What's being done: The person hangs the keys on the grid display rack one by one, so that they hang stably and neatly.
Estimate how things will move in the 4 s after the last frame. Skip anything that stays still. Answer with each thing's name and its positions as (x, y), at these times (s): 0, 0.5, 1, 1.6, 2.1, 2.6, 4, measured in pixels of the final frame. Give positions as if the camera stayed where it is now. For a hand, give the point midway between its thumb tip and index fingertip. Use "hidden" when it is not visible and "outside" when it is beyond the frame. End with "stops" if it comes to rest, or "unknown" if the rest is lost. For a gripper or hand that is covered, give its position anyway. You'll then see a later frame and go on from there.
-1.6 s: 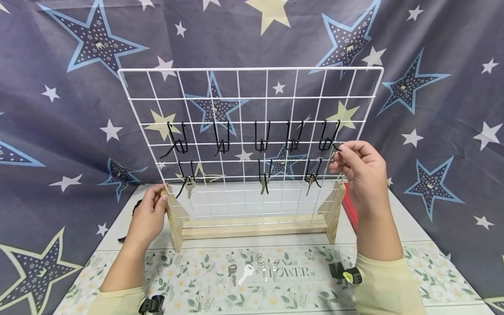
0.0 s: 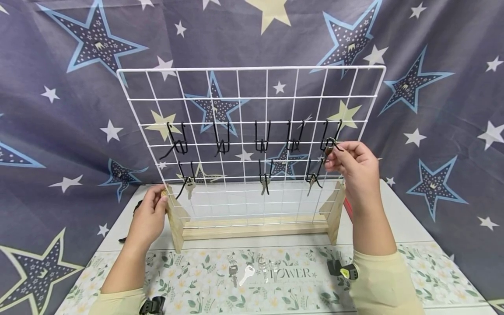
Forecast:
right hand: (329, 149) (328, 161) (323, 175) (290, 209) (269, 230) (266, 244) (267, 262)

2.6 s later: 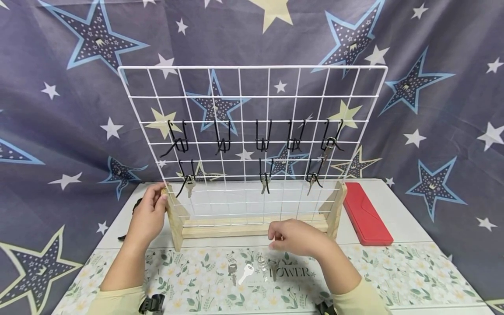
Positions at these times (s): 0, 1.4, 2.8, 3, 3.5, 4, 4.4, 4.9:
silver key on a ring: (272, 268) (272, 270) (276, 266) (275, 262) (271, 252) (266, 243) (266, 233) (271, 223)
right hand: (266, 243) (267, 260) (274, 254) (275, 252) (269, 243) (264, 235) (263, 225) (269, 214)

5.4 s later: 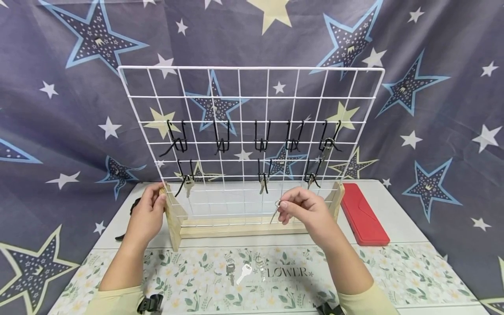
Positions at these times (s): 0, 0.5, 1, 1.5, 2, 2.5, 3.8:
silver key on a ring: (275, 213) (282, 201) (290, 184) (295, 169) (295, 160) (292, 155) (289, 151)
right hand: (277, 205) (288, 193) (296, 175) (299, 163) (297, 156) (293, 149) (292, 145)

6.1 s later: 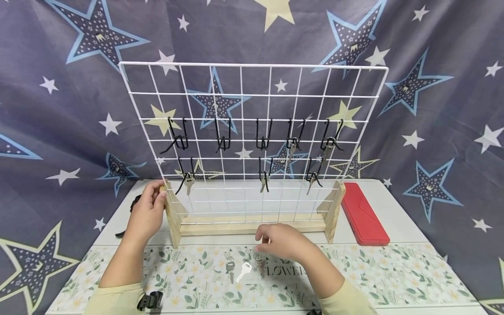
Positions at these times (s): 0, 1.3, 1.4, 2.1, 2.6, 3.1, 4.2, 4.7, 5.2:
small bunch of keys on a ring: (261, 267) (260, 269) (260, 268) (260, 269) (262, 268) (269, 265) (267, 254) (262, 251) (259, 244)
right hand: (251, 244) (252, 260) (253, 261) (252, 260) (253, 257) (262, 253) (268, 243) (259, 242) (256, 235)

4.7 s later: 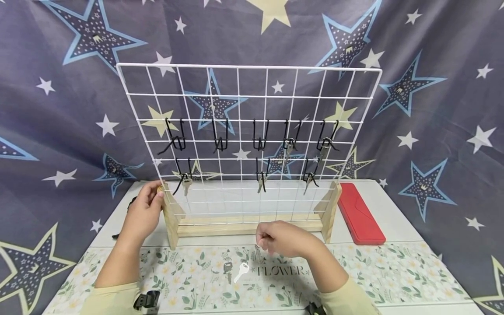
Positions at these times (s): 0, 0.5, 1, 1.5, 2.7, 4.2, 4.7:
small bunch of keys on a ring: (259, 250) (256, 244) (259, 237) (263, 223) (263, 186) (258, 158) (258, 153)
right hand: (256, 242) (254, 235) (258, 228) (265, 212) (266, 177) (261, 149) (258, 146)

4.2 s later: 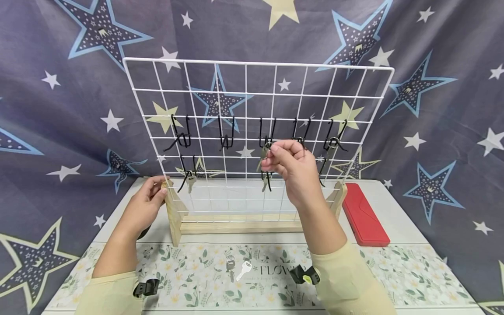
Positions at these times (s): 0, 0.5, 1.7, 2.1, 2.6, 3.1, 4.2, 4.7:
right hand: (268, 148) (265, 145) (264, 146) (267, 159) (277, 175) (270, 200) (241, 249) (242, 254)

